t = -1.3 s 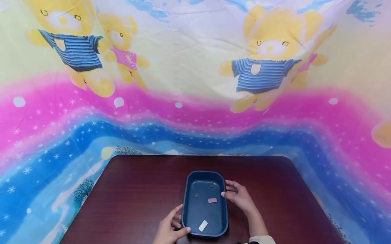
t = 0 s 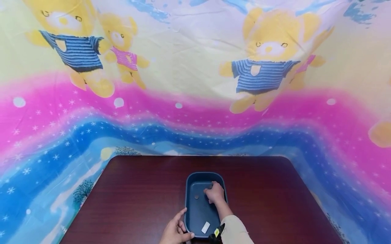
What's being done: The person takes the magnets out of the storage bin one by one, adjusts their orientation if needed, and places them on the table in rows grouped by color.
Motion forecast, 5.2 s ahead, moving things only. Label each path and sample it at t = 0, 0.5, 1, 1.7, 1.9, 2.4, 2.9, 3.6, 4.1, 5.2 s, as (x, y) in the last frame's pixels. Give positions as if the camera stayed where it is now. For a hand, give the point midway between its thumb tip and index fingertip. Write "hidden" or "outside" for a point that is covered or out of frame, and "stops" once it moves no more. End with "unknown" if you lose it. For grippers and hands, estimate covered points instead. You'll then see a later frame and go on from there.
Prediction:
small round dark magnet: hidden hidden hidden hidden hidden (204, 184) (205, 187) (214, 188) (224, 186) (232, 187)
right hand: (211, 186) (212, 190) (212, 190) (210, 191) (206, 189) (204, 184) (204, 187) (214, 190) (225, 186) (235, 186)

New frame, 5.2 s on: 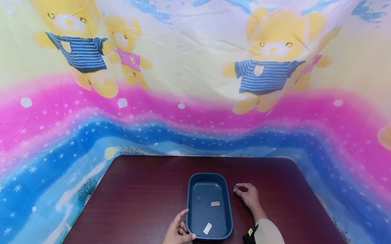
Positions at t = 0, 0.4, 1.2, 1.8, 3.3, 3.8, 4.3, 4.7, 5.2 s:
right hand: (238, 188) (238, 189) (238, 188) (236, 190) (207, 189) (202, 192) (201, 195) (200, 199) (200, 200)

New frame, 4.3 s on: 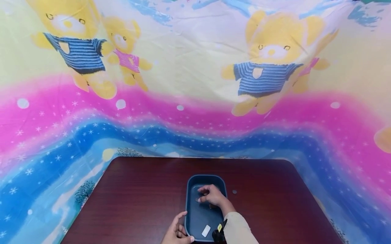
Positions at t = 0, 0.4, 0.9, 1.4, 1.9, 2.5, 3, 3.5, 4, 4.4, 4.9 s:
small round dark magnet: (197, 200) (197, 200) (197, 200) (199, 201) (200, 195) (202, 194) (209, 196) (219, 198) (232, 197) (241, 197) (250, 198)
right hand: (200, 197) (199, 201) (199, 202) (200, 203) (202, 196) (203, 194) (209, 196) (220, 199) (234, 199) (243, 198) (253, 198)

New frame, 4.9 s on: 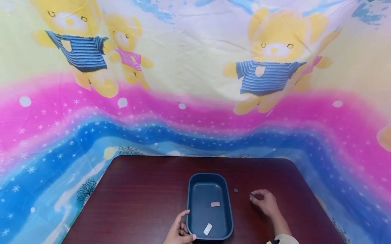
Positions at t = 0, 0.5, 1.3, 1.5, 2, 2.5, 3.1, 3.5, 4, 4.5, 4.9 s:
small round dark magnet: (252, 197) (260, 196) (262, 193) stops
right hand: (254, 197) (263, 195) (265, 193) (264, 193) (265, 193) (261, 192) (244, 190) (234, 190) (223, 191) (214, 194) (212, 201)

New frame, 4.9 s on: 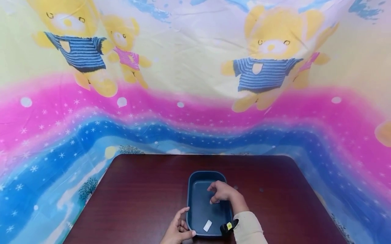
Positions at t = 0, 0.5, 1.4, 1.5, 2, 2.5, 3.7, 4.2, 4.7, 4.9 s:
rectangular shiny silver magnet: (215, 201) (212, 198) (207, 194) (206, 194) (207, 193) (206, 194) (205, 195) (204, 193) (206, 192) (208, 192)

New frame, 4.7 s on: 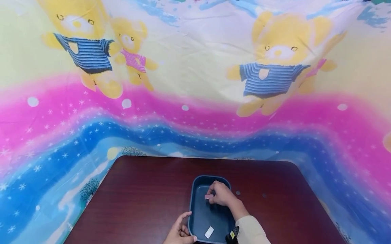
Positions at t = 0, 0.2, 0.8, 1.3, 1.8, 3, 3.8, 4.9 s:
rectangular shiny silver magnet: (209, 197) (211, 197) (223, 202) (234, 206) (242, 211) (242, 220) stops
right hand: (211, 199) (213, 200) (224, 205) (235, 209) (243, 214) (245, 223) (241, 210) (214, 217)

